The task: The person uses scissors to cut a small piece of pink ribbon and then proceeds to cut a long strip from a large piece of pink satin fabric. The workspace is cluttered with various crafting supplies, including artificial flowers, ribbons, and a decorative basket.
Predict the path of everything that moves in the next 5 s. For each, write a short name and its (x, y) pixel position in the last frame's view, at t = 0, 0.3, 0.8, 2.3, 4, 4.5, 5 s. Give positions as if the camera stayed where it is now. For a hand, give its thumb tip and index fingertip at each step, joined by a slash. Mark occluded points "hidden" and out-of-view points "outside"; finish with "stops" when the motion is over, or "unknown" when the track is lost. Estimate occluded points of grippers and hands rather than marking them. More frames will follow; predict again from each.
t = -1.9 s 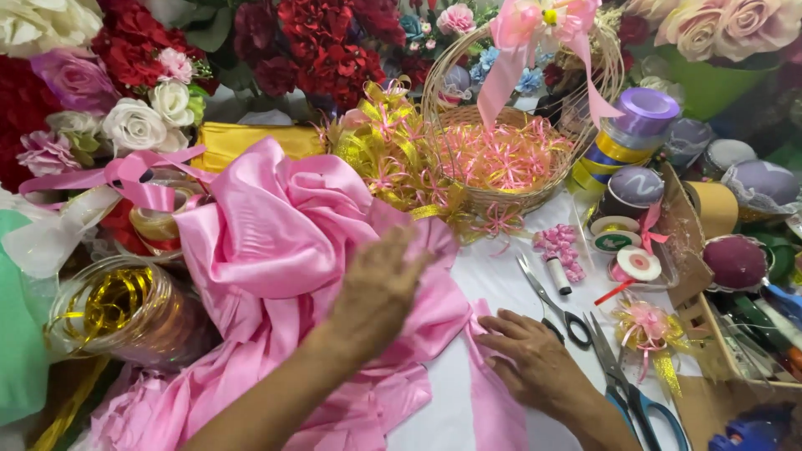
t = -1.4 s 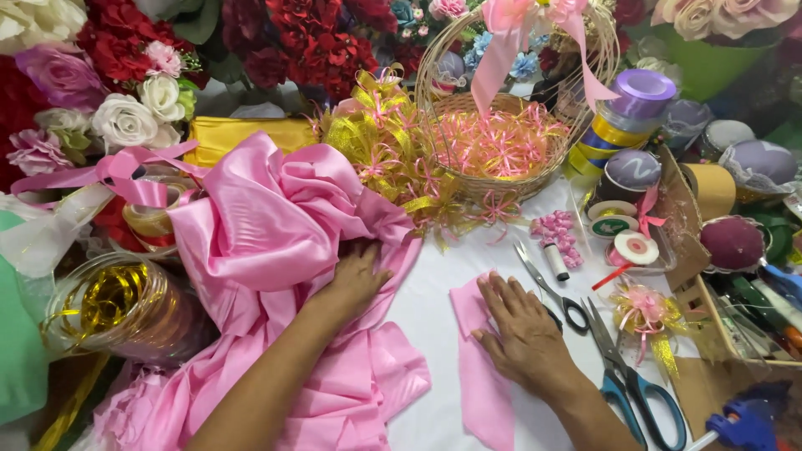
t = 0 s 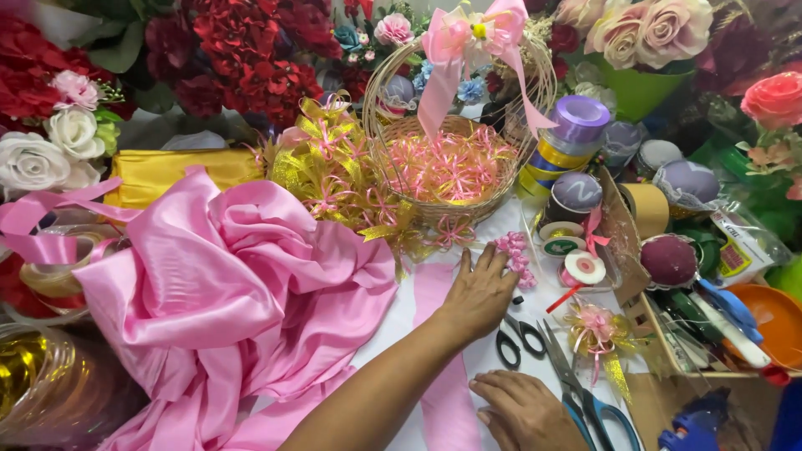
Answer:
left hand: (497, 290)/(510, 281) (526, 292)/(518, 279) (522, 286)/(520, 282) (515, 262)/(514, 258) (636, 400)/(641, 391) (513, 406)/(517, 388) outside/(538, 442)

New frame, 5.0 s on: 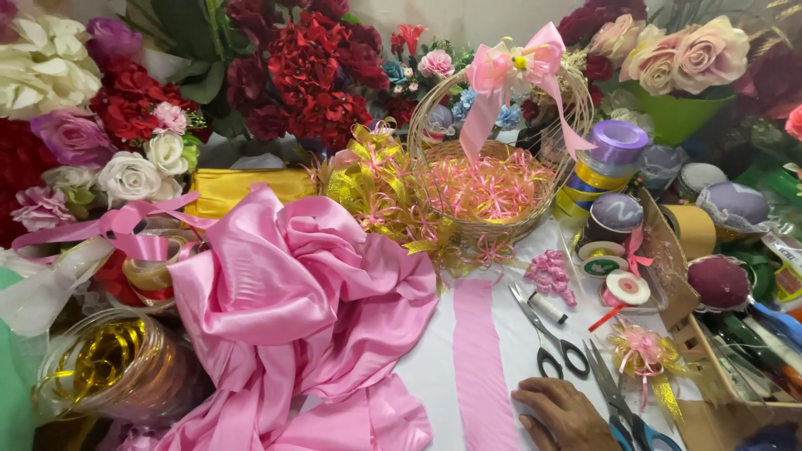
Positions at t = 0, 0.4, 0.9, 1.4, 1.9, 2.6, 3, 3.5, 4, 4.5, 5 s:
large pink satin fabric: (298, 313) (298, 313) (298, 313) (298, 313) (298, 313) (298, 313) (298, 313) (298, 313) (298, 313) (281, 320) (276, 324)
long pink satin strip: (479, 370) (479, 370) (479, 370) (479, 370) (479, 370) (479, 370) (479, 370) (479, 370) (479, 370) (479, 370) (461, 404)
small gold and pink ribbon bow: (441, 249) (441, 249) (447, 247) (462, 290) (507, 329) (440, 224) (373, 142) (376, 157) (372, 165) stops
left hand: outside/(585, 444) (527, 344)/(524, 309) (446, 223)/(444, 221) (458, 256)/(472, 259) (497, 293)/(513, 289) (441, 224)/(435, 207) (380, 153)/(361, 134) (363, 160)/(368, 155) (442, 267)/(442, 239) (435, 366)/(411, 314) (397, 335)/(388, 295)
right hand: (523, 418)/(517, 394) (506, 407)/(493, 376) (481, 372)/(470, 356) (505, 340)/(510, 304) (533, 329)/(534, 327) (519, 334)/(515, 327) (514, 337)/(507, 332) (512, 339)/(504, 337) (505, 343)/(499, 343) (492, 355)/(482, 340) (454, 393)/(443, 354)

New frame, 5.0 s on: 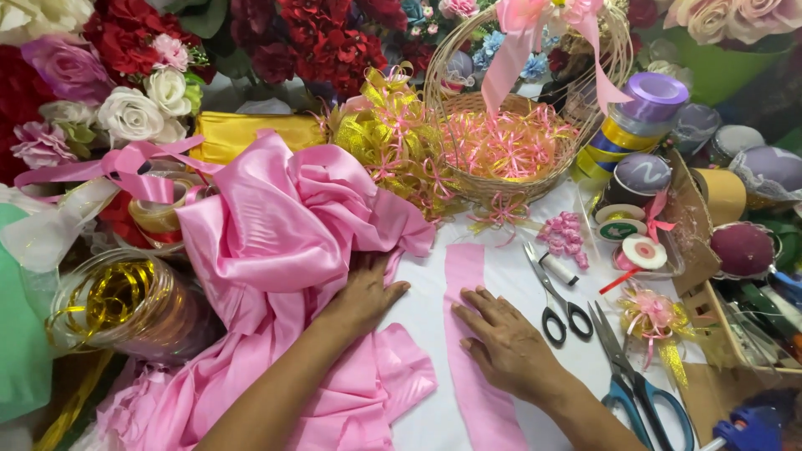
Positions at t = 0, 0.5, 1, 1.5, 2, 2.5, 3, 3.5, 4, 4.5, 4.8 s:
large pink satin fabric: (288, 269) (289, 277) (288, 282) (286, 286) (283, 287) (283, 287) (285, 289) (292, 289) (283, 282) stops
long pink satin strip: (471, 351) (475, 354) (475, 354) (475, 352) (478, 360) (477, 367) (472, 341) (471, 342) (455, 374) (465, 377) (466, 366)
left hand: (408, 285)/(400, 245) (435, 399)/(431, 335) (408, 379)/(407, 335) (450, 342)/(440, 290) (446, 347)/(462, 324) (468, 335)/(463, 287) (451, 300)/(434, 259) (439, 309)/(438, 273) (433, 369)/(416, 343) (408, 335)/(409, 334) (385, 328)/(384, 323)
right hand: (464, 341)/(455, 305) (529, 401)/(525, 352) (541, 433)/(535, 381) outside/(477, 399) outside/(499, 412) (539, 419)/(544, 374) outside (520, 415)/(519, 374) (532, 407)/(523, 372) (550, 405)/(546, 406) (557, 391)/(545, 371)

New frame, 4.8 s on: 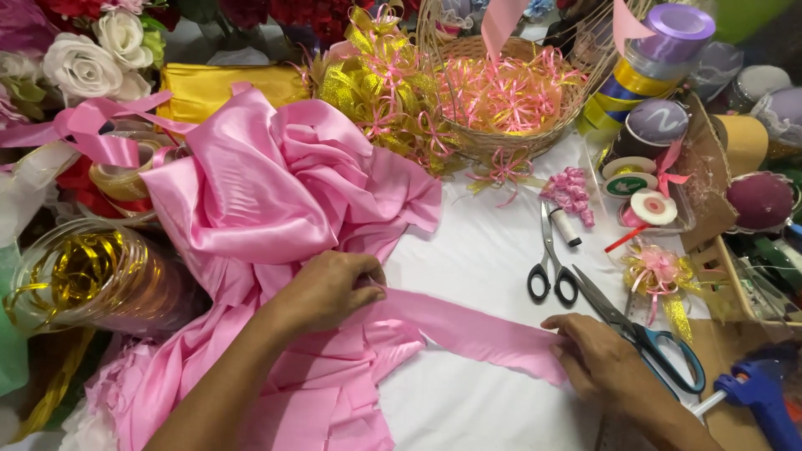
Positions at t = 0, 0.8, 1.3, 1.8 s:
long pink satin strip: (466, 331) (462, 330) (463, 328) (444, 320)
left hand: (381, 295)/(379, 290) (355, 303)/(356, 304) (363, 319)/(368, 316) (545, 334)/(527, 322)
right hand: (559, 352)/(547, 333) (562, 341)/(562, 345) (581, 368)/(560, 350) (579, 380)/(563, 351)

